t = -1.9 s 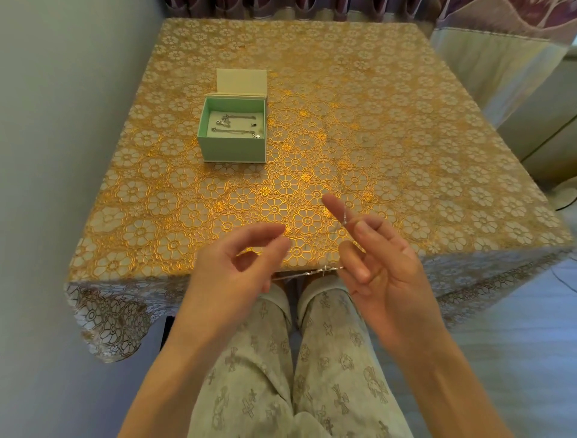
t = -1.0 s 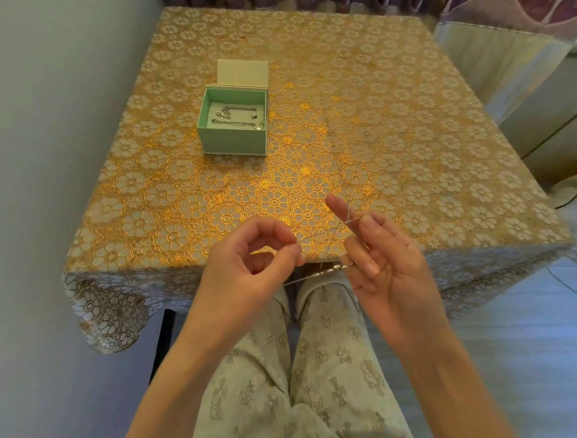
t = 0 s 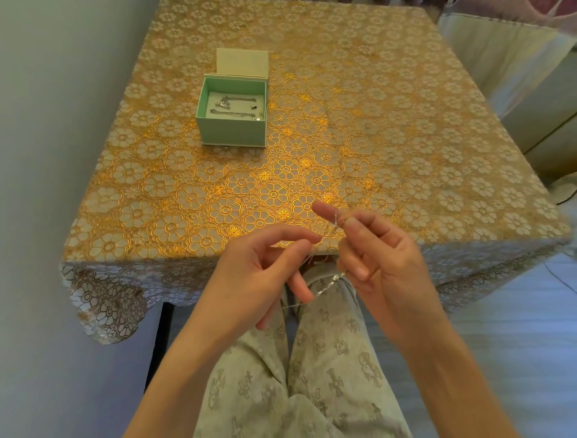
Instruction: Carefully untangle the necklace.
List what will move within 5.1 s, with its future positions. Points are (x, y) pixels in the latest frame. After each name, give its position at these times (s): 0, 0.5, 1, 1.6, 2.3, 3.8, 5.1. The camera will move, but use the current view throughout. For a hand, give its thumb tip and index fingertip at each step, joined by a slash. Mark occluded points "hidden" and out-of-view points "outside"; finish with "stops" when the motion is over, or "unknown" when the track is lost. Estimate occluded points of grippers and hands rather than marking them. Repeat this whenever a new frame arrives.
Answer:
thin silver necklace: (328, 271) (337, 276) (338, 290) (346, 300) (343, 298) (331, 305) (318, 306)
left hand: (312, 239)/(328, 234) (340, 248)/(341, 250) (340, 271)/(328, 276) (339, 286)/(354, 292) (342, 275)/(331, 266) (332, 290)/(330, 296) (322, 294)/(321, 306)
right hand: (349, 222)/(341, 227) (347, 236)/(334, 239) (366, 269)/(350, 268) (365, 270)/(349, 271) (340, 271)/(347, 270) (327, 275)/(324, 280) (317, 301)/(312, 297)

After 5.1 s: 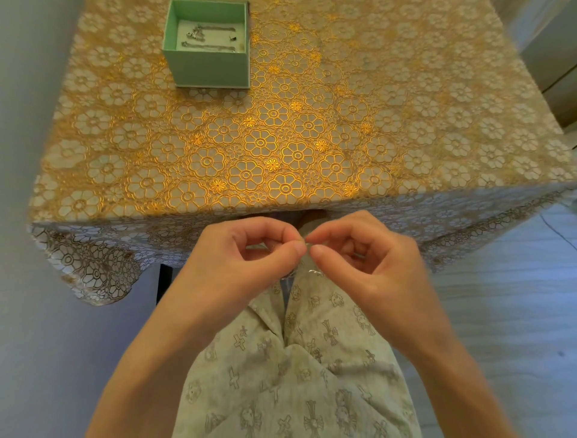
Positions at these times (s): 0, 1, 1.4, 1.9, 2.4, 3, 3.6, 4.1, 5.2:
thin silver necklace: (307, 257) (313, 266) (313, 268) (310, 266) (314, 269) (310, 268) (306, 276) (303, 275) (301, 277)
left hand: (312, 244)/(311, 256) (315, 265)/(315, 271) (316, 265)/(314, 275) (316, 263)/(315, 271) (313, 268)/(315, 272) (310, 262)/(311, 268) (306, 279)/(311, 285) (302, 280)/(300, 286) (305, 279)/(300, 285)
right hand: (307, 252)/(301, 247) (318, 266)/(316, 269) (315, 271)/(320, 274) (307, 264)/(305, 270) (315, 269)/(313, 273) (314, 269)/(315, 274) (308, 276)/(308, 281) (301, 275)/(307, 281) (301, 278)/(303, 281)

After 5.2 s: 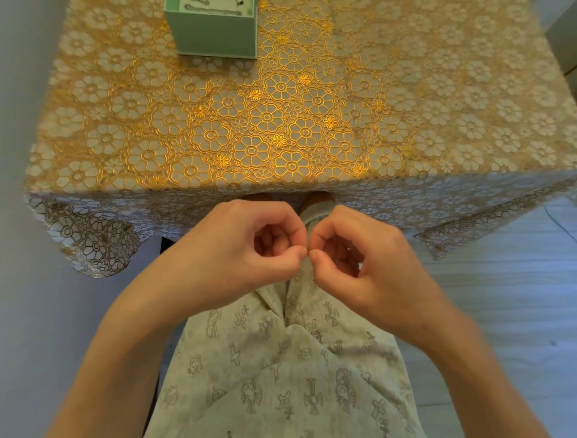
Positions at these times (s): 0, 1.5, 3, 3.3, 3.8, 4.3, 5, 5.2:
thin silver necklace: (308, 254) (318, 261) (323, 256) (324, 256) (331, 256) (329, 250) (326, 250) (325, 244)
left hand: (313, 256)/(308, 261) (328, 260)/(319, 267) (327, 246)/(331, 256) (329, 250)/(328, 258) (335, 247)/(338, 259) (331, 243)/(331, 232) (319, 228)/(322, 238) (306, 210)/(306, 219)
right hand: (308, 255)/(311, 258) (320, 260)/(323, 262) (325, 251)/(328, 255) (328, 255)/(332, 258) (337, 248)/(334, 250) (337, 246)/(335, 249) (335, 249)/(333, 250) (334, 240)/(334, 244)

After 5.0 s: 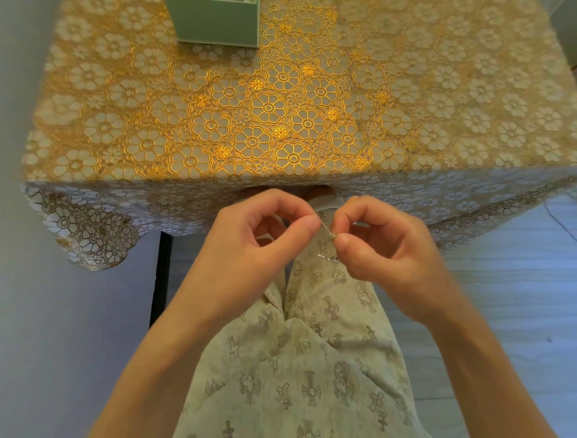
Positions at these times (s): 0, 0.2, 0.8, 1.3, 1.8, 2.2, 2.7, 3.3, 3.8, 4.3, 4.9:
thin silver necklace: (328, 242) (328, 236) (304, 226) (310, 225) (317, 244) (328, 245) (326, 241) (325, 246) (322, 255) stops
left hand: (322, 220)/(324, 229) (309, 201)/(308, 210) (262, 188)/(268, 196) (278, 188)/(288, 198) (296, 203)/(293, 197) (334, 235)/(332, 237) (335, 228)/(329, 233) (325, 234)/(325, 236) (326, 250)/(323, 249) (333, 256)/(324, 253) (323, 250)/(323, 255)
right hand: (338, 241)/(335, 242) (337, 232)/(337, 236) (335, 228)/(339, 235) (332, 219)/(335, 226) (336, 223)/(337, 230) (333, 225)/(332, 230) (332, 228)/(332, 235) (325, 240)/(328, 244) (321, 254)/(325, 258) (324, 256)/(326, 254) (330, 250)/(327, 249)

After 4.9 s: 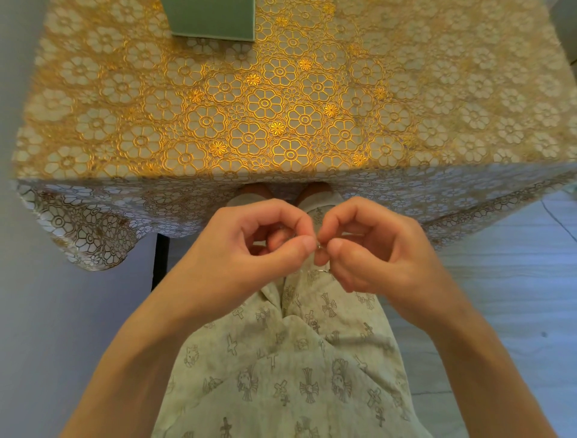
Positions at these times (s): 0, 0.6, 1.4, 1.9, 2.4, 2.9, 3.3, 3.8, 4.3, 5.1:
thin silver necklace: (321, 255) (317, 254) (317, 242) (317, 214) outside outside outside outside outside outside
left hand: (320, 248)/(320, 253) (323, 248)/(320, 248) (325, 231)/(320, 236) (325, 183)/(320, 199) unknown
right hand: (327, 248)/(324, 247) (317, 250)/(320, 257) (322, 238)/(315, 242) (310, 203)/(311, 204) outside outside outside outside outside outside

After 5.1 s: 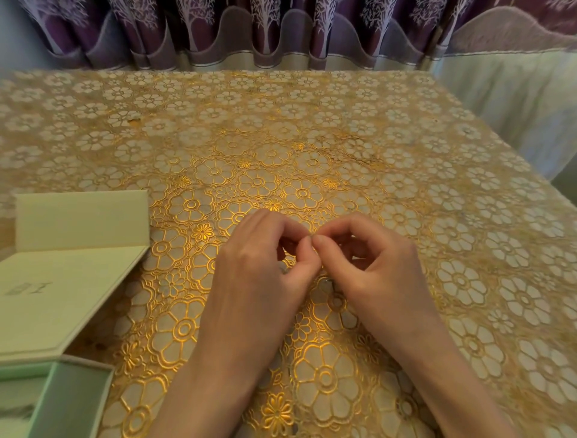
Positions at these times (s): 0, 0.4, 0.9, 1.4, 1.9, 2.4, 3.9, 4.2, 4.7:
left hand: (309, 235)/(306, 238) (311, 231)/(311, 223) (318, 227)/(318, 224) (316, 226)/(314, 224) (315, 228)/(316, 224) (310, 232)/(307, 228) (309, 235)/(314, 233) (315, 238)/(315, 236) (313, 238)/(313, 236)
right hand: (310, 239)/(310, 246) (322, 230)/(321, 243) (325, 229)/(321, 245) (321, 231)/(321, 233) (318, 234)/(321, 242) (314, 237)/(310, 243) (313, 242)/(317, 249) (313, 241)/(319, 247) (316, 238)/(320, 246)

